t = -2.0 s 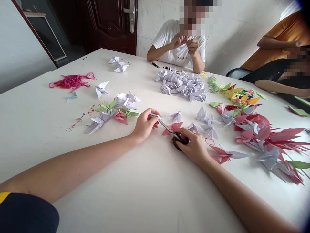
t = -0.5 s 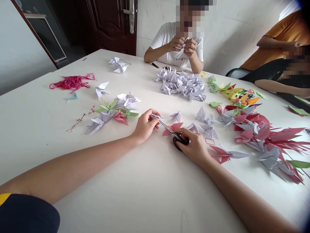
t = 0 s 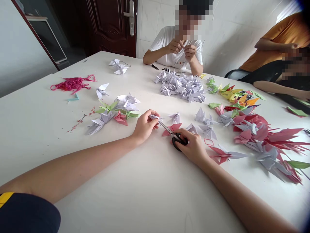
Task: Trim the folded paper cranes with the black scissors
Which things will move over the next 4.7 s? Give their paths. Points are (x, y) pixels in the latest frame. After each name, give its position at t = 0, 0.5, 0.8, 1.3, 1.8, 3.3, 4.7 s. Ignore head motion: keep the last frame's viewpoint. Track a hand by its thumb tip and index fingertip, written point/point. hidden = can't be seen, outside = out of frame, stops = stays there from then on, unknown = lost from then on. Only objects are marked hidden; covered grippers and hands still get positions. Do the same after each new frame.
left hand: (158, 119)/(159, 118) (157, 119)/(158, 117) (157, 119)/(158, 117) (156, 117)/(157, 115) (156, 117)/(157, 115) (157, 110)/(158, 114) (154, 112)/(155, 108)

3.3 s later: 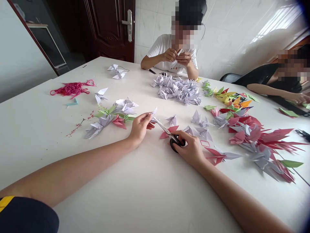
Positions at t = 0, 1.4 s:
left hand: (154, 113)/(155, 117) (151, 115)/(152, 111)

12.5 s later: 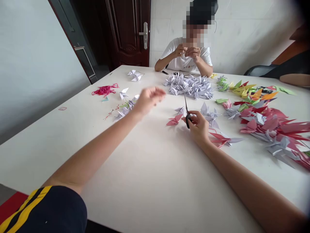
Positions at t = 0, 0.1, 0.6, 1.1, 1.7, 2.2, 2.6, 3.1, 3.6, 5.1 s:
black-handled scissors: (187, 114) (187, 114) (180, 117) (183, 119) (188, 122) (186, 123) (182, 125) stops
small red paper crane: (174, 120) (174, 120) (173, 121) (168, 116) (165, 114) (162, 115) (162, 116) (162, 116) (162, 116) (161, 113)
right hand: (184, 118)/(186, 114) (184, 119)/(186, 115) (179, 122)/(179, 117) (181, 125)/(183, 121) (189, 128)/(189, 121) (189, 129)/(187, 121) (187, 130)/(183, 123) stops

